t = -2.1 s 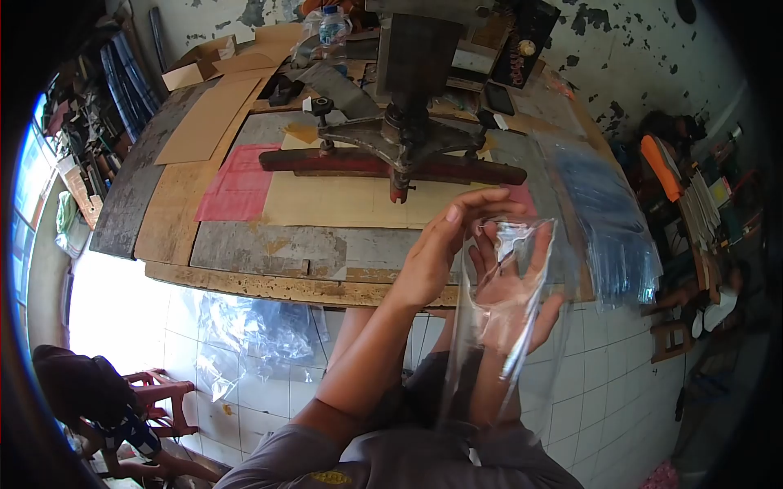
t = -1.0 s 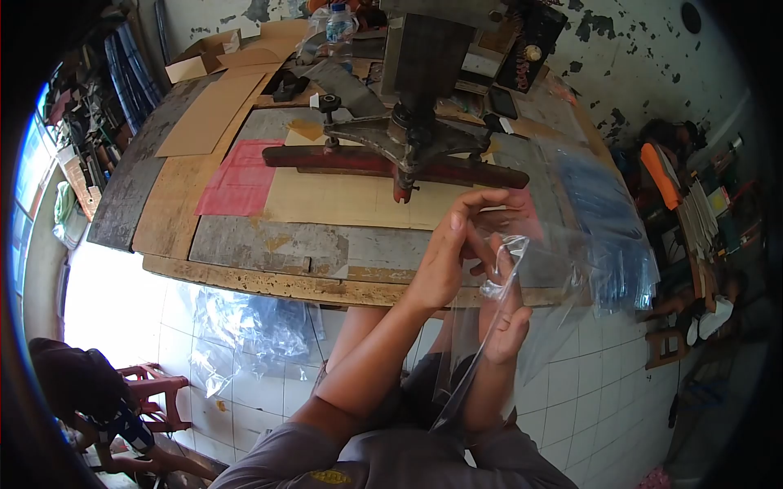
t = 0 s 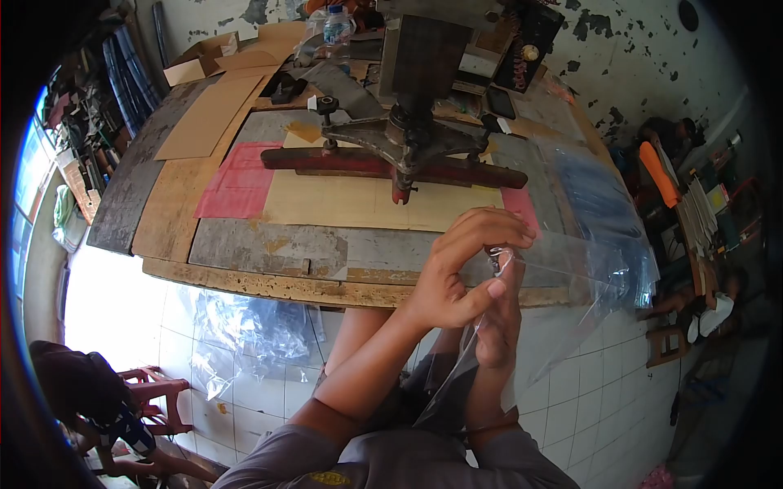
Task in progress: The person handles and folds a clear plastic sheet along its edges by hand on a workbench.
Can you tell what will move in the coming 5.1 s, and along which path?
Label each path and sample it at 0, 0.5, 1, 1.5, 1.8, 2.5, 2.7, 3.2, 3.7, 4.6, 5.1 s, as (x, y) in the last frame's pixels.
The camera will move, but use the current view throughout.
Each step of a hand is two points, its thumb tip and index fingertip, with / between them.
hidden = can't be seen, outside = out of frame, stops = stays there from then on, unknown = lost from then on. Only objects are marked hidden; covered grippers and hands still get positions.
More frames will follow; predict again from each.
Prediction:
clear plastic bag: (516, 315) (514, 315) (528, 317) (530, 338) (525, 345) (555, 352) (556, 354) (560, 354) (562, 350) (554, 341) (554, 333)
left hand: (508, 290)/(522, 242) (487, 266)/(495, 236) (476, 250)/(468, 249) (489, 316)/(474, 286) (522, 338)/(514, 254) (531, 368)/(562, 252) (549, 371)/(579, 261) (547, 375)/(577, 262) (545, 379)/(568, 251) (538, 354)/(547, 246) (519, 349)/(532, 258)
right hand: (476, 318)/(501, 252) (458, 304)/(480, 242) (522, 303)/(575, 242) (553, 315)/(594, 269) (519, 342)/(533, 298) (522, 353)/(528, 310) (527, 355)/(519, 316) (536, 350)/(588, 283) (542, 383)/(590, 286) (559, 361)/(632, 288) (595, 339)/(651, 267)

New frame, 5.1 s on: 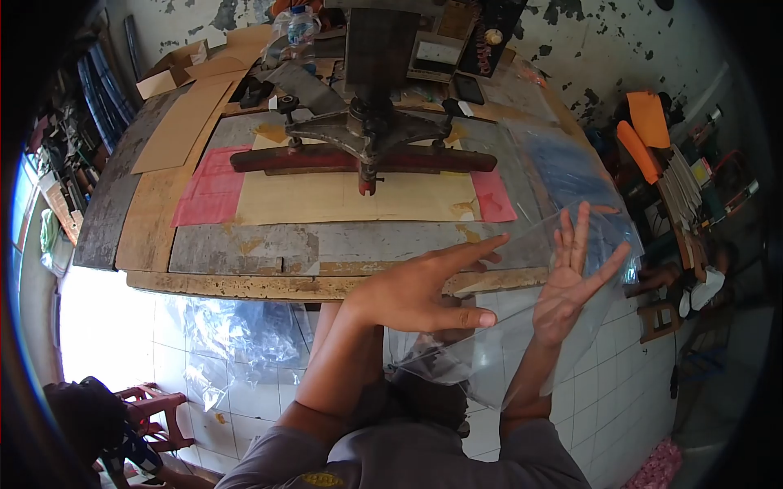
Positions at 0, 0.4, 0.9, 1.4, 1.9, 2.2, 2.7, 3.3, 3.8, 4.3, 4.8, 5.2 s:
clear plastic bag: (529, 312) (528, 307) (542, 299) (534, 287) (495, 296) (496, 285) (512, 276) (500, 278) (482, 276) (473, 275) (471, 288) (477, 288)
left hand: (491, 330)/(500, 236) (488, 327)/(494, 236) (455, 302)/(465, 225) (428, 230)/(453, 160) (423, 192)/(438, 167) (461, 218)/(458, 172) (475, 232)/(476, 236) (454, 214)/(459, 218) (442, 206)/(450, 210) (437, 206)/(446, 208) (468, 238)/(477, 189) (479, 241)/(482, 184)
right hand: (573, 314)/(628, 238) (560, 313)/(615, 231) (606, 288)/(656, 240) (581, 273)/(630, 223) (425, 287)/(428, 218) (514, 265)/(517, 183) (550, 254)/(556, 172) (534, 253)/(494, 219) (486, 272)/(421, 262) (465, 294)/(411, 276) (453, 309)/(487, 226) (429, 334)/(479, 222)

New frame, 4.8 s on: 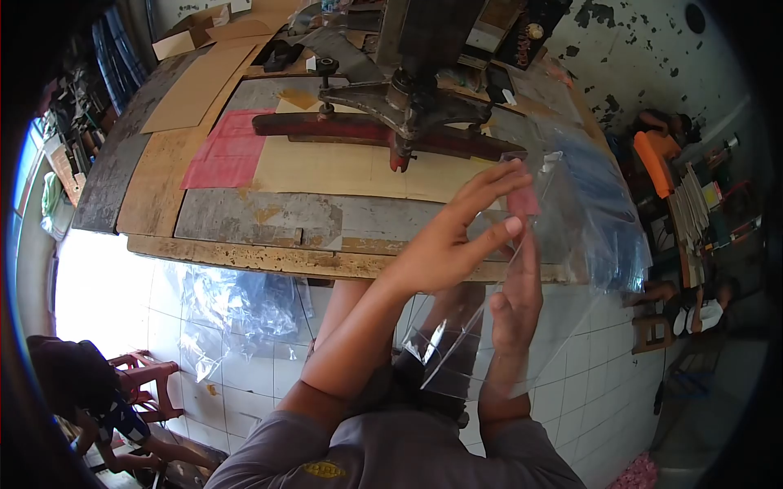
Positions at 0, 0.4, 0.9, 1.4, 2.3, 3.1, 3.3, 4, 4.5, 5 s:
clear plastic bag: (511, 279) (517, 280) (520, 282) (527, 288) (503, 290) (533, 297) (567, 298) (586, 324) (592, 333) (596, 348)
left hand: (516, 227)/(526, 179) (524, 232)/(529, 175) (535, 267)/(535, 182) (549, 294)/(554, 196) (447, 187)/(502, 146) (518, 258)/(530, 183) (545, 308)/(550, 222) (540, 256)/(530, 215) (571, 342)/(593, 324) (560, 272)/(564, 262)
right hand: (493, 299)/(527, 218) (469, 323)/(521, 213) (515, 303)/(539, 207) (549, 253)/(568, 188) (544, 264)/(484, 238) (569, 267)/(602, 241) (566, 263)/(610, 228) (616, 305)/(605, 238) (573, 275)/(570, 230) (635, 354)/(659, 278)

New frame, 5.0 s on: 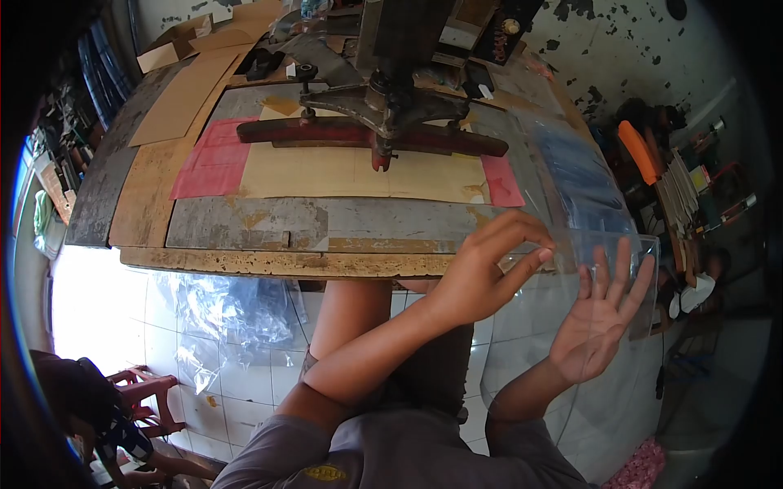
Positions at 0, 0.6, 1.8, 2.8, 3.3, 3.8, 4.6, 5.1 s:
clear plastic bag: (585, 330) (565, 265) (513, 268) (509, 268) (508, 252) (506, 262) stops
left hand: (543, 257)/(546, 248) (520, 226)/(508, 163) (461, 175)/(471, 164) (452, 170)/(467, 173) (460, 180)/(480, 186) (457, 179)/(478, 185) (456, 176)/(467, 176) (501, 222)/(499, 153)
right hand: (625, 334)/(645, 258) (522, 222)/(540, 181) (523, 226)/(500, 180) (532, 234)/(456, 220) (531, 215)/(474, 199) (533, 241)/(447, 238) (532, 242)/(493, 214) (546, 227)/(512, 196)

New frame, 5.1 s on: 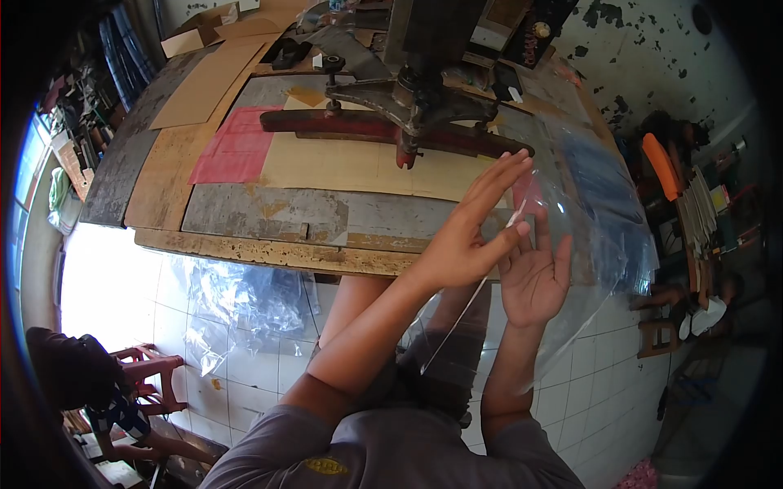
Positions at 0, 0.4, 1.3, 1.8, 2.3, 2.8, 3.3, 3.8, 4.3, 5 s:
clear plastic bag: (524, 275) (527, 273) (528, 286) (529, 291) (527, 291) (524, 289) (520, 291) (508, 293) (507, 301) (537, 274)
left hand: (525, 231)/(528, 159) (513, 219)/(521, 161) (497, 190)/(500, 179) (496, 197)/(495, 202) (496, 201)/(495, 207) (495, 198)/(494, 206) (492, 190)/(493, 194) (481, 182)/(488, 186) (483, 182)/(485, 176) (499, 216)/(516, 195)
right hand: (568, 238)/(537, 204) (577, 238)/(532, 204) (575, 255)/(516, 219) (580, 250)/(524, 212) (582, 252)/(525, 213) (576, 253)/(517, 219) (552, 257)/(486, 246) (528, 265)/(456, 282) (537, 265)/(469, 269) (573, 241)/(521, 212)

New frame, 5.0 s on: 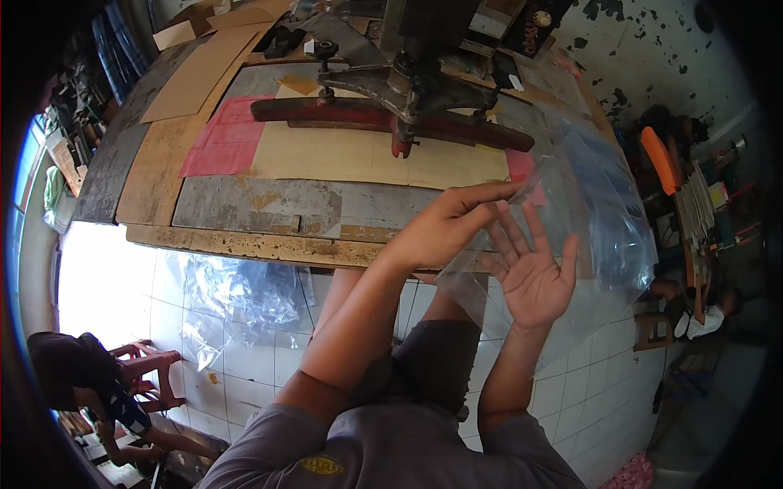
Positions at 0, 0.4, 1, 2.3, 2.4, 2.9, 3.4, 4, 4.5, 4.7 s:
clear plastic bag: (538, 269) (538, 281) (534, 298) (186, 367) (174, 361) (142, 250) hidden hidden hidden hidden
left hand: (500, 208)/(517, 187) (498, 205)/(521, 191) (502, 210)/(507, 199) (151, 355)/(157, 357) (130, 341)/(135, 341) (143, 260)/(150, 253) (258, 297)/(262, 297) (306, 271)/(314, 259) (414, 173)/(444, 163) (416, 175)/(441, 164)
right hand: (575, 235)/(522, 204) (557, 241)/(496, 222) (548, 262)/(460, 262) (469, 302)/(496, 266) (465, 300)/(493, 264) (456, 292)/(489, 259) (457, 276)/(488, 253) (484, 263)/(485, 225) (483, 158)/(481, 124) (478, 170)/(478, 135)

